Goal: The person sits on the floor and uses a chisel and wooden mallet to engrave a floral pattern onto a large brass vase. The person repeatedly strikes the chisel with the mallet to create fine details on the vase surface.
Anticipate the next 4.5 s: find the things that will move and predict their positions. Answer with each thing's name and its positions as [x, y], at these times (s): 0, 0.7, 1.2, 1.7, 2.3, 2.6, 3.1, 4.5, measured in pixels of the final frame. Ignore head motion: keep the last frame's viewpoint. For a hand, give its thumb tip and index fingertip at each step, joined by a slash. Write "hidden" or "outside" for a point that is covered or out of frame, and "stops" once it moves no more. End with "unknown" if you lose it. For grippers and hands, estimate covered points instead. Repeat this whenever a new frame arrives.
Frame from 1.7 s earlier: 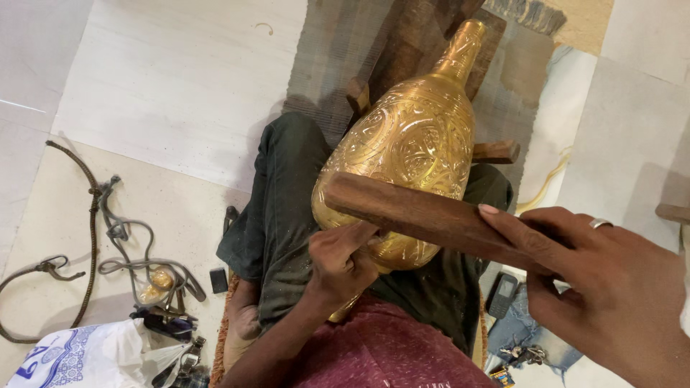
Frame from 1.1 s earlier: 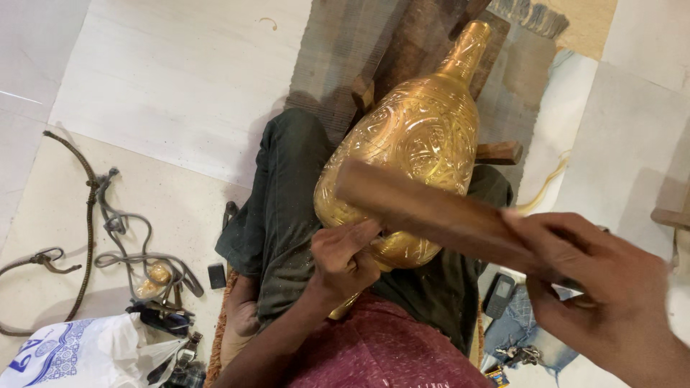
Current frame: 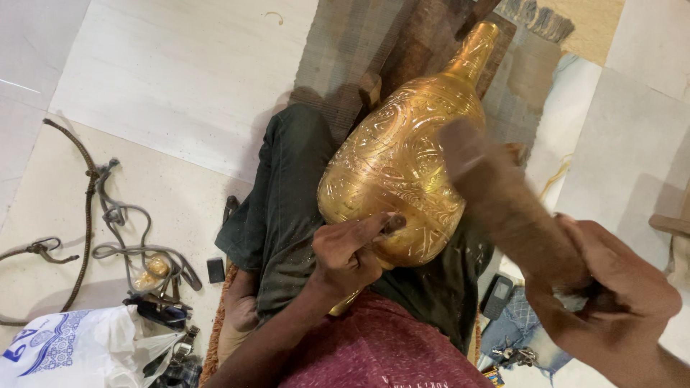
wooden mallet stick: [512, 210] [456, 232] [449, 236] [492, 257] [500, 291] [507, 313] [529, 325] [483, 306]
metal chisel: [395, 223] hidden hidden [400, 199] [441, 258] [438, 265] [440, 271] [442, 273]
left hand: [362, 231]/[385, 215] [363, 233]/[381, 232] [359, 237]/[378, 232] [396, 220]/[398, 182] [410, 256]/[453, 250] [411, 255]/[449, 262] [414, 262]/[454, 267] [419, 258]/[451, 272]
right hand: [534, 279]/[534, 214] [539, 287]/[524, 232] [541, 294]/[524, 238] [451, 288]/[458, 280] [437, 313]/[446, 314] [437, 326]/[446, 321] [445, 317]/[461, 314] [445, 316]/[468, 313]

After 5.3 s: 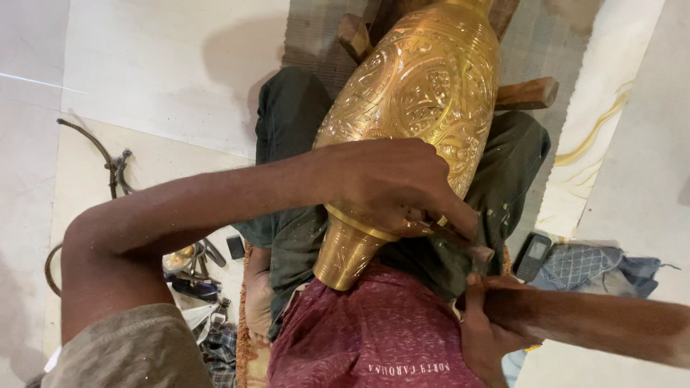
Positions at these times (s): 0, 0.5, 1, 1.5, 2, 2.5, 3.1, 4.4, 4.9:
wooden mallet stick: [582, 321] [508, 270] [576, 301] [539, 309] [504, 229] [504, 225] [512, 221] [572, 235] [555, 230]
metal chisel: [457, 239] [457, 240] [455, 242] [454, 247] [268, 83] [245, 116] [474, 166] [508, 195] [502, 166]
left hand: [430, 225]/[473, 241] [426, 227]/[469, 238] [428, 226]/[468, 238] [423, 218]/[471, 240] [288, 100]/[274, 78] [275, 129]/[256, 110] [422, 189]/[477, 147] [450, 211]/[516, 172] [457, 197]/[508, 149]
right hand: [469, 277]/[489, 271] [479, 278]/[491, 280] [478, 280]/[494, 284] [472, 280]/[486, 281] [457, 249]/[465, 242] [458, 247]/[460, 243] [463, 242]/[463, 236] [480, 259]/[494, 259] [467, 267]/[481, 266]

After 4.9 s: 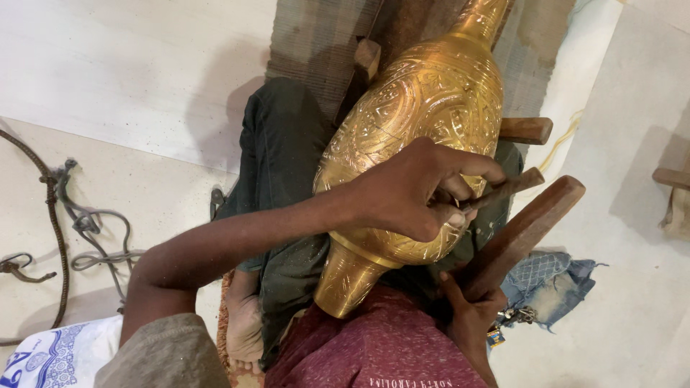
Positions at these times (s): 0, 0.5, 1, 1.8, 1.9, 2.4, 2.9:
wooden mallet stick: [521, 239] [511, 236] [529, 255] [569, 373] [527, 331] [577, 365] [556, 379]
metal chisel: [498, 193] [489, 221] [470, 275] [459, 291] stops
left hand: [456, 220]/[503, 177] [434, 234]/[495, 201] [433, 256]/[448, 268] [428, 255]/[449, 276] [437, 258]/[454, 276] [430, 256]/[439, 270] [431, 242]/[446, 256]
right hand: [444, 275]/[455, 273] [442, 275]/[453, 271] [447, 288]/[460, 284] [476, 314]/[486, 317] [474, 311]/[484, 317] [469, 313]/[488, 321] [469, 306]/[493, 311]

